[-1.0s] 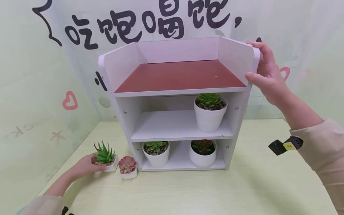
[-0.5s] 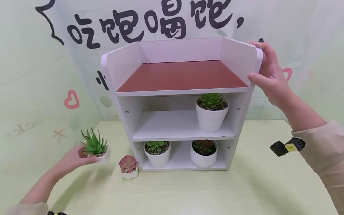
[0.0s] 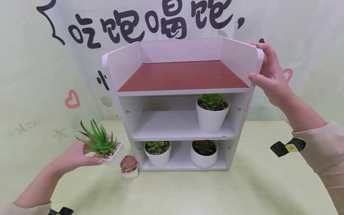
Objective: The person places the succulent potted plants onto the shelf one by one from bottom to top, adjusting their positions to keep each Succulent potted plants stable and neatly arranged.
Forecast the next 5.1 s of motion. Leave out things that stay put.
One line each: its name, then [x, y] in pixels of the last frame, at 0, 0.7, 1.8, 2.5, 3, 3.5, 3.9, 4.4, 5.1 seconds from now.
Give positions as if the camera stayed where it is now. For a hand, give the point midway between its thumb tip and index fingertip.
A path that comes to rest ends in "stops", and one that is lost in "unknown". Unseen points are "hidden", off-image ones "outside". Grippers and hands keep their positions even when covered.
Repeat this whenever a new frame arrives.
spiky green succulent in square white pot: [106, 149] [146, 130] [159, 117] stops
left hand: [103, 150] [142, 133] [154, 121] [153, 118] [151, 118] [150, 117] [133, 138] [115, 165] [122, 168]

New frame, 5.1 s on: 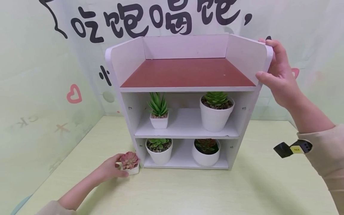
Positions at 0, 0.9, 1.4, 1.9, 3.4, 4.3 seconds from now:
pink succulent in square white pot: [130, 164] [129, 164] [128, 163] [129, 157] [213, 55] [236, 59]
left hand: [123, 165] [125, 165] [124, 166] [126, 157] [207, 61] [229, 63]

